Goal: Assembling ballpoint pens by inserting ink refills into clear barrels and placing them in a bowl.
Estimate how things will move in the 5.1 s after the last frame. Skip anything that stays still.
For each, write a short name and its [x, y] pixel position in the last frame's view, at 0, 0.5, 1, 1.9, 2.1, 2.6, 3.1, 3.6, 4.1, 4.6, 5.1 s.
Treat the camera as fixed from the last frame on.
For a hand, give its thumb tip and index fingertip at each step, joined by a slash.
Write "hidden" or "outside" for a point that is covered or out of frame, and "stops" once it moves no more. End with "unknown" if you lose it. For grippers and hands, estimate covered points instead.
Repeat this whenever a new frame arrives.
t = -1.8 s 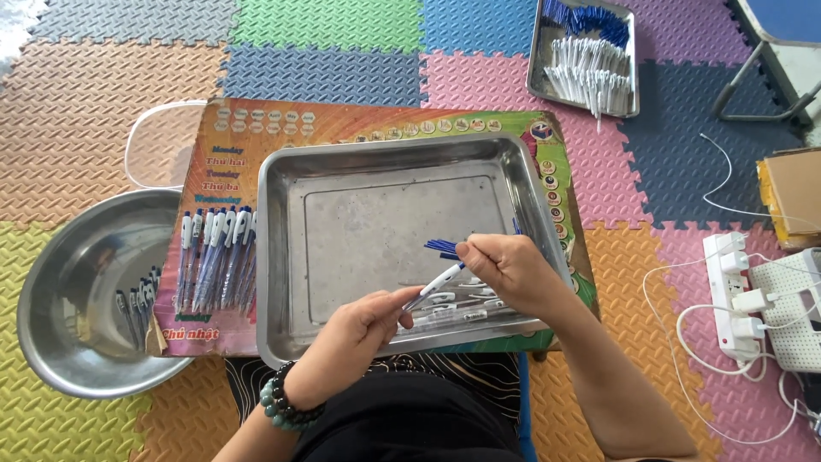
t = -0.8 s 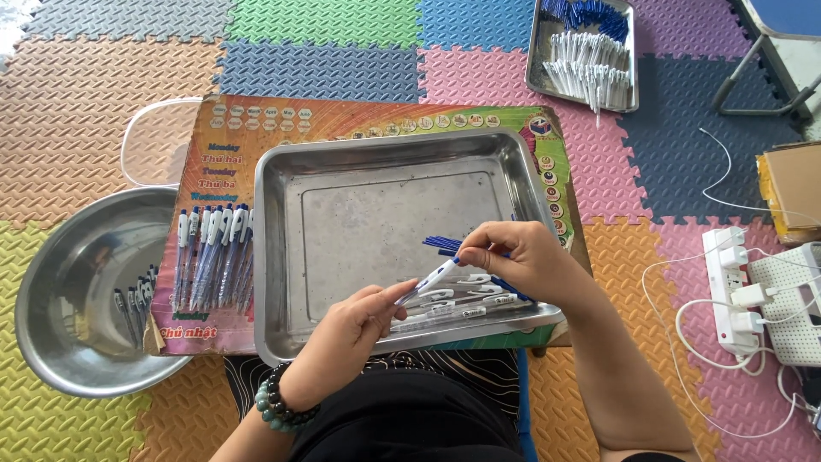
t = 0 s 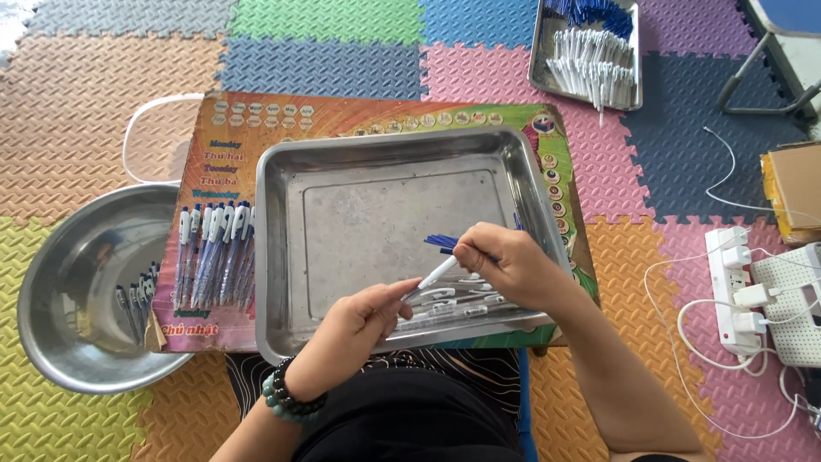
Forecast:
assembled blue and white pen: [432, 278] [432, 278] [432, 277] [216, 246] [221, 246] hidden hidden hidden hidden hidden hidden
clear pen barrel with white clip: hidden hidden hidden [355, 324] [355, 324] [355, 324] [385, 294] [425, 255] [430, 261] [412, 264] [397, 267]
left hand: [391, 307]/[420, 280] [399, 307]/[423, 282] [397, 305]/[423, 285] [207, 264]/[208, 249] [215, 263]/[213, 248] [332, 264]/[333, 256] [400, 310]/[394, 306] [411, 275]/[423, 257] [414, 283]/[425, 265] [401, 287]/[409, 267] [393, 288]/[397, 271]
right hand: [458, 254]/[461, 267] [453, 240]/[477, 270] [462, 237]/[467, 262] [511, 232]/[510, 230] [509, 232]/[510, 229] [416, 180]/[416, 183] [423, 193]/[427, 191] [461, 221]/[474, 210] [466, 226]/[473, 219] [457, 224]/[456, 222] [453, 246]/[461, 244]

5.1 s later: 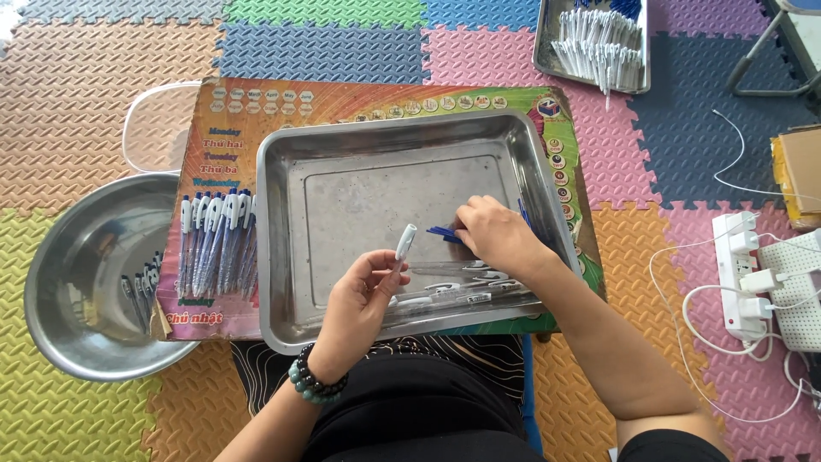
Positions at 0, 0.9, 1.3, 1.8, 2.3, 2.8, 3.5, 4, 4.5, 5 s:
thin blue ink refill: [445, 232] [439, 198] [412, 245] [407, 240] hidden hidden hidden hidden hidden hidden
left hand: [397, 275]/[401, 259] [402, 281]/[410, 263] [400, 280]/[407, 261] [398, 280]/[404, 255] [399, 282]/[407, 252] [397, 280]/[400, 249] [390, 277]/[392, 245] [393, 280]/[391, 249] [397, 284]/[401, 254] [398, 284]/[407, 255]
right hand: [458, 233]/[465, 231] [440, 202]/[455, 158] [467, 193]/[467, 189] [488, 214]/[491, 213] [425, 197]/[417, 206] [441, 212]/[427, 202] [485, 217]/[485, 216] [465, 227]/[468, 227] [453, 218]/[453, 208] [448, 207]/[460, 181]

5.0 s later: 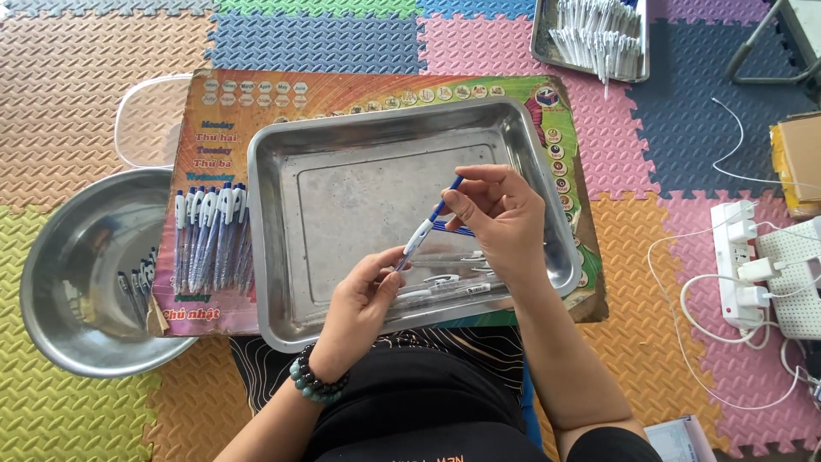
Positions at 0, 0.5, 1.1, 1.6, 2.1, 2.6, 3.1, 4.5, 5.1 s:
clear pen barrel with white clip: [410, 248] [411, 249] [413, 250] [415, 249] [415, 248] [419, 249] [418, 252] [422, 260] [421, 258]
blue pen plunger: [445, 198] [443, 205] [447, 214] [446, 214] [445, 214] [448, 220] [448, 223] hidden hidden
right hand: [445, 198]/[458, 171] [446, 202]/[448, 184] [449, 211]/[450, 196] [451, 212]/[451, 200] [447, 205]/[450, 195] [456, 206]/[455, 199] [458, 216]/[445, 212] [448, 223]/[456, 251] [452, 226]/[462, 253]

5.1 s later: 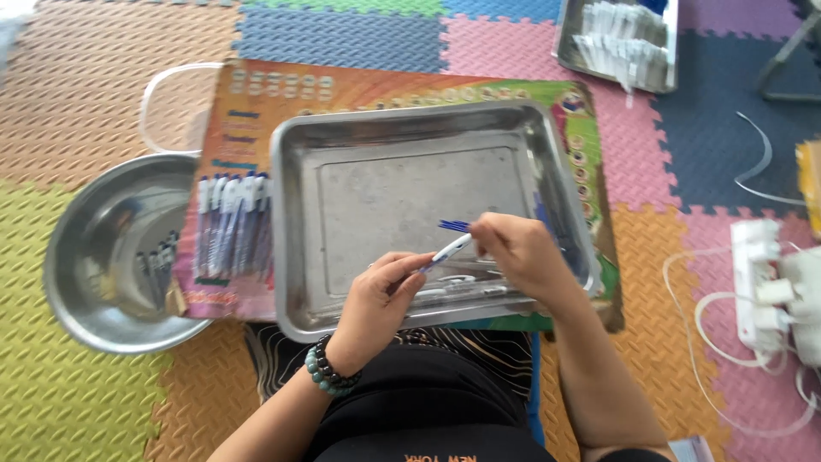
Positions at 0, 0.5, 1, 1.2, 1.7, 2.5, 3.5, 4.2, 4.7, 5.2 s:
clear pen barrel with white clip: [440, 257] [246, 209] hidden hidden hidden hidden hidden hidden hidden hidden
clear pen barrel with white clip: hidden [373, 301] [373, 301] [388, 295] [394, 257] [419, 265] [428, 262] [403, 234] [431, 250] [432, 255]
thin blue ink refill: hidden hidden hidden hidden hidden hidden hidden [462, 222] [496, 176] [494, 185]
left hand: [421, 275]/[434, 253] [242, 226]/[237, 205] [285, 216]/[282, 200] [387, 286]/[389, 278] [394, 261]/[401, 247] [426, 267]/[430, 249] [434, 268]/[439, 244] [403, 245]/[407, 215] [428, 262]/[437, 233] [427, 263]/[438, 236]
right hand: [474, 226]/[481, 254] [515, 204]/[522, 223] [504, 206]/[508, 206] [500, 210]/[506, 213] [497, 218]/[496, 209] [485, 218]/[478, 194] [455, 246]/[452, 230] [481, 223]/[484, 226] [504, 172]/[541, 116] [505, 178]/[533, 132]

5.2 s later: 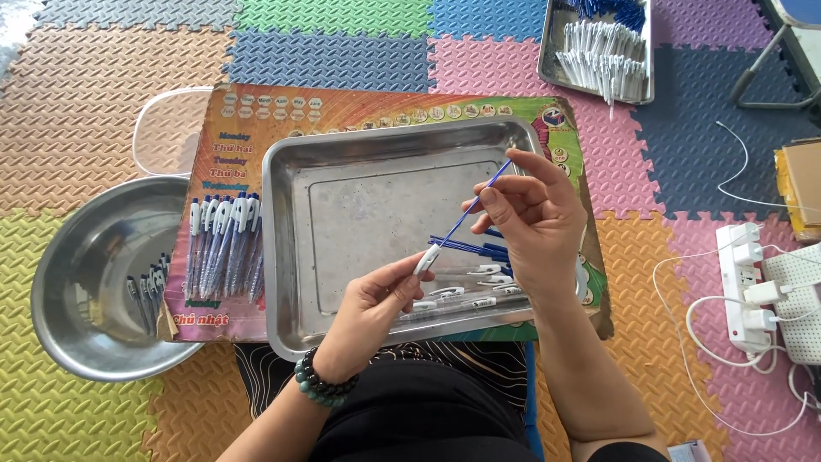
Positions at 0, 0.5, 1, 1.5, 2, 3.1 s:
clear pen barrel with white clip: [421, 269] [419, 262] [404, 259] [423, 268] stops
blue pen plunger: hidden hidden hidden [467, 217] [452, 229] [442, 248]
left hand: [415, 279]/[425, 252] [413, 273]/[423, 247] [399, 268]/[408, 239] [417, 277]/[427, 252] stops
right hand: [486, 194]/[511, 149] [442, 241]/[436, 233] [493, 254]/[494, 253] [472, 213]/[477, 192] [453, 228]/[458, 211] [445, 245]/[440, 244]

